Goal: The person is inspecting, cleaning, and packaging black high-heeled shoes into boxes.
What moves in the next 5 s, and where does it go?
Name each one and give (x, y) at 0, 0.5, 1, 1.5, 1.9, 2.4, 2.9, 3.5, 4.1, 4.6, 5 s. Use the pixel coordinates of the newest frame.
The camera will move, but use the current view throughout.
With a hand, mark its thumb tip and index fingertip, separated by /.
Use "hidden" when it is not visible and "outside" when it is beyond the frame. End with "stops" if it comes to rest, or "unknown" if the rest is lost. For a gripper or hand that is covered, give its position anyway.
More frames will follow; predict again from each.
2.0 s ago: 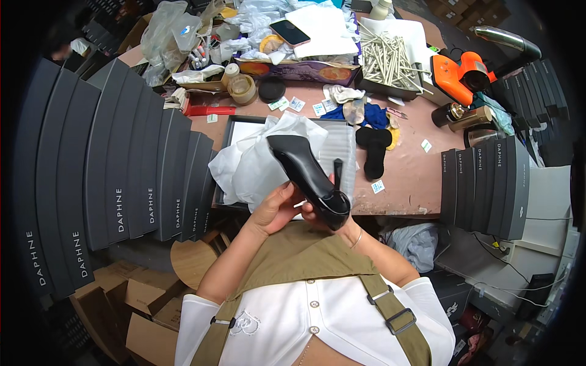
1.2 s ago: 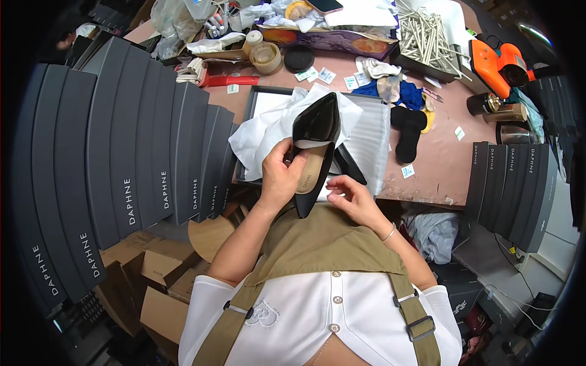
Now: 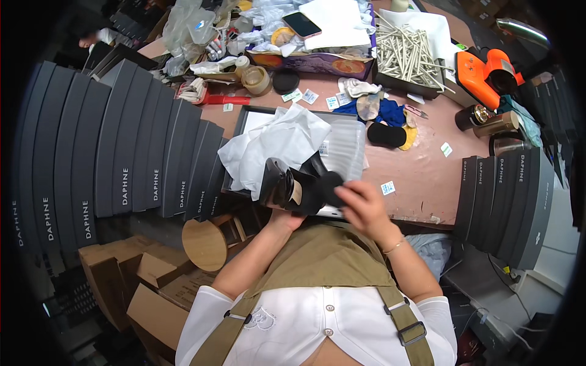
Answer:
black high-heeled shoe: (288, 188) (252, 200) (263, 214) (235, 164) (251, 145) stops
black high-heeled shoe: (317, 165) (317, 165) (317, 165) (317, 165) (317, 165) (265, 180) (286, 191) (310, 150) (332, 178) (350, 178) (369, 191)
black polishing pad: (331, 189) (282, 210) (295, 206) (307, 202) (320, 192) (340, 214) (378, 185) (416, 153) stops
white shoe dust bag: (279, 142) (279, 142) (279, 142) (279, 142) (279, 142) (279, 142) (279, 142) (279, 142) (282, 140) (214, 100) (313, 130)
left hand: (289, 181)/(306, 180) (260, 186)/(268, 182) (259, 177)/(272, 185) (242, 161)/(262, 163) (272, 196)/(289, 208) (267, 169)/(287, 169) (269, 177)/(283, 176) (298, 171)/(314, 174) (278, 140)/(275, 127) (183, 130)/(200, 133) (296, 178)/(281, 176)
right hand: (348, 201)/(345, 185) (294, 225)/(284, 217) (278, 209)/(272, 200) (310, 214)/(305, 202) (322, 194)/(320, 187) (337, 227)/(335, 212) (295, 211)/(287, 194) (320, 195)/(337, 152) (381, 191)/(331, 175) (387, 180)/(344, 165) (395, 192)/(362, 171)

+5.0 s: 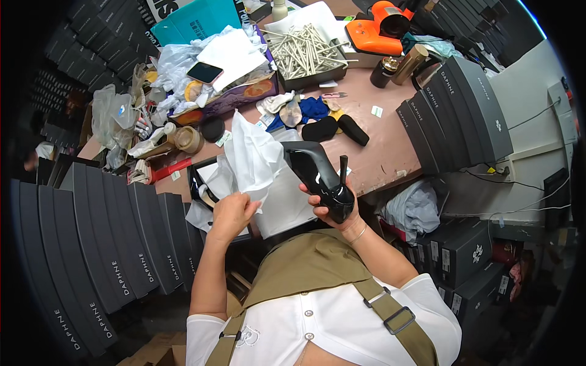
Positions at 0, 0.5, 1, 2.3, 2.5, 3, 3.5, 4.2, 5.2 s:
black high-heeled shoe: (320, 180) (308, 186) (290, 196) (291, 192) (277, 203) (243, 201) (254, 203) (258, 195) (246, 217)
small white cloth: (277, 102) (277, 102) (277, 102) (277, 102) (277, 102) (277, 102) (273, 104) (300, 89) (276, 219)
white shoe dust bag: (252, 157) (262, 179) (281, 158) stops
left hand: (259, 205)/(246, 210) (279, 222)/(272, 210) (283, 188)/(295, 191) (293, 206)/(279, 191) (281, 207)/(291, 205) (265, 210)/(265, 195) (280, 207)/(271, 196) (281, 197)/(274, 187) (261, 213)/(254, 207)
right hand: (346, 170)/(310, 169) (344, 177)/(300, 179) (316, 186)/(288, 192) (323, 187)/(282, 196) (310, 190)/(276, 213) (324, 142)/(322, 147) (286, 100)/(285, 98) (308, 93)/(304, 80) (294, 232)/(279, 225)

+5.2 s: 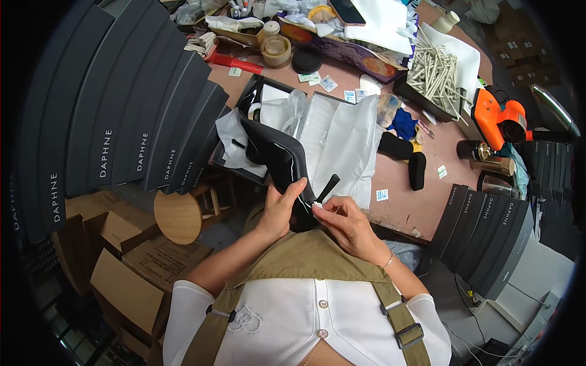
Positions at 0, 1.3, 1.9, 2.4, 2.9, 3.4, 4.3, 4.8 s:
black high-heeled shoe: (282, 169) (286, 168) (288, 168) (291, 161) (301, 160) (291, 145) (404, 165) (382, 239)
black polishing pad: (417, 171) (417, 171) (417, 171) (414, 168) (326, 206) (311, 192) (378, 86) (378, 86)
small white cloth: (320, 205) (349, 200) (411, 112) (411, 97) stops
white shoe dust bag: (350, 151) (350, 151) (350, 151) (350, 151) (350, 151) (350, 151) (354, 147) (357, 141)
left hand: (303, 181)/(299, 168) (302, 183)/(301, 173) (302, 167)/(301, 162) (305, 161)/(302, 154) (315, 165)/(312, 158) (286, 148)/(312, 153) (334, 206)/(344, 182) (359, 158)/(357, 153)
right hand: (321, 225)/(316, 210) (324, 222)/(309, 203) (418, 106)/(422, 91) (407, 173)/(417, 165) (329, 212)/(323, 195) (331, 205)/(325, 190) (421, 218)/(401, 176) (388, 288)/(382, 243)

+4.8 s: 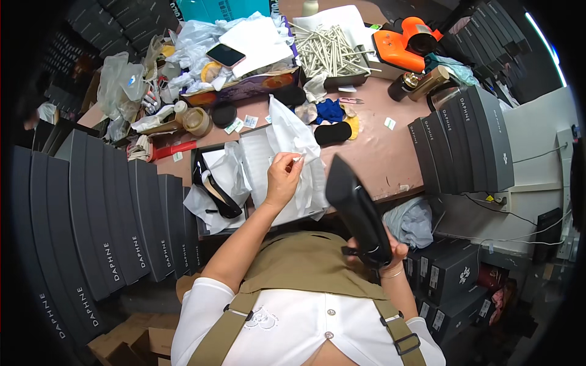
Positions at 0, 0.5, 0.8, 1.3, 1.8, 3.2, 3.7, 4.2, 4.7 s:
black high-heeled shoe: (359, 212) (328, 228) (321, 198) (329, 195) (349, 177) hidden hidden hidden hidden
white shoe dust bag: (295, 151) (288, 150) (283, 159) (281, 157) (328, 170) (265, 172) (274, 173) (274, 173) hidden
white ribbed foam sheet: (258, 165) (258, 165) (258, 165) (258, 165) (258, 165) (291, 170) (280, 174) (265, 183) (295, 173)
left hand: (303, 163)/(300, 160) (290, 146)/(287, 145) (278, 172)/(278, 168) (293, 170)/(293, 165) (326, 219)/(334, 214) (269, 225)/(274, 229) (272, 224)/(269, 218) (241, 228)/(244, 220) (277, 218)/(271, 203)
right hand: (393, 248)/(364, 215) (378, 270)/(339, 232) (345, 225)/(327, 192) (375, 212)/(343, 200) (360, 182)/(341, 166) (286, 204)/(285, 181) (301, 188)/(305, 171) (314, 169)/(312, 154) (286, 194)/(287, 183)

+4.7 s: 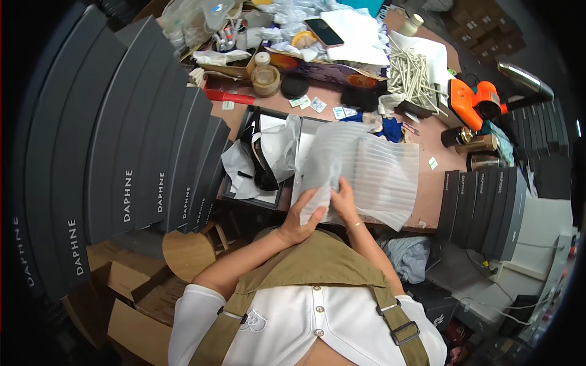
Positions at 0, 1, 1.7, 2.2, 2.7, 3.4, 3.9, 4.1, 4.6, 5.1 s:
black high-heeled shoe: (257, 157) (257, 157) (293, 154) (342, 189) (302, 202) (322, 188) hidden hidden hidden hidden
white shoe dust bag: (261, 160) (261, 160) (261, 160) (265, 150) (260, 178) (278, 177) (331, 143) (327, 158) (277, 176) (331, 154)
white ribbed foam sheet: (353, 174) (348, 178) (365, 177) stops
left hand: (322, 210)/(321, 193) (336, 184)/(337, 166) (287, 174)/(280, 159) (271, 152)/(266, 148) (255, 201)/(255, 189) (292, 175)/(295, 162) (315, 212)/(337, 201) (318, 237)/(336, 226) (267, 200)/(257, 171) (336, 168)/(329, 155)
right hand: (325, 188)/(329, 178) (367, 183)/(368, 160) (295, 214)/(300, 172) (369, 231)/(344, 204) (331, 190)/(306, 199) (361, 186)/(342, 188) (330, 187)/(326, 167) (311, 194)/(314, 172) (309, 239)/(296, 214) (326, 186)/(344, 168)

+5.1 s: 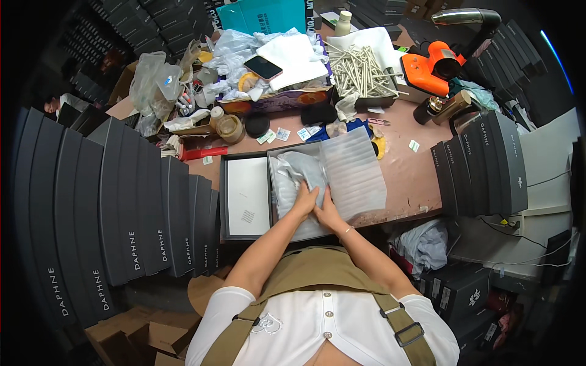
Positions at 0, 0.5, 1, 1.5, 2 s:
white ribbed foam sheet: (341, 178) (328, 185) (270, 178) hidden hidden
gray shoebox base: (304, 189) (304, 189) (304, 189) (292, 200) (338, 183)
gray DAPHNE shoebox lid: (247, 197) (246, 198) (310, 179) (295, 191) (348, 179)
left hand: (317, 186)/(308, 176) (274, 230)/(265, 222) (282, 230)/(285, 217) (271, 217)/(266, 208) (308, 215)/(310, 198)
right hand: (310, 206)/(322, 184) (332, 185)/(337, 166) (334, 185)/(338, 168) (308, 195)/(320, 187) (351, 206)/(360, 179)

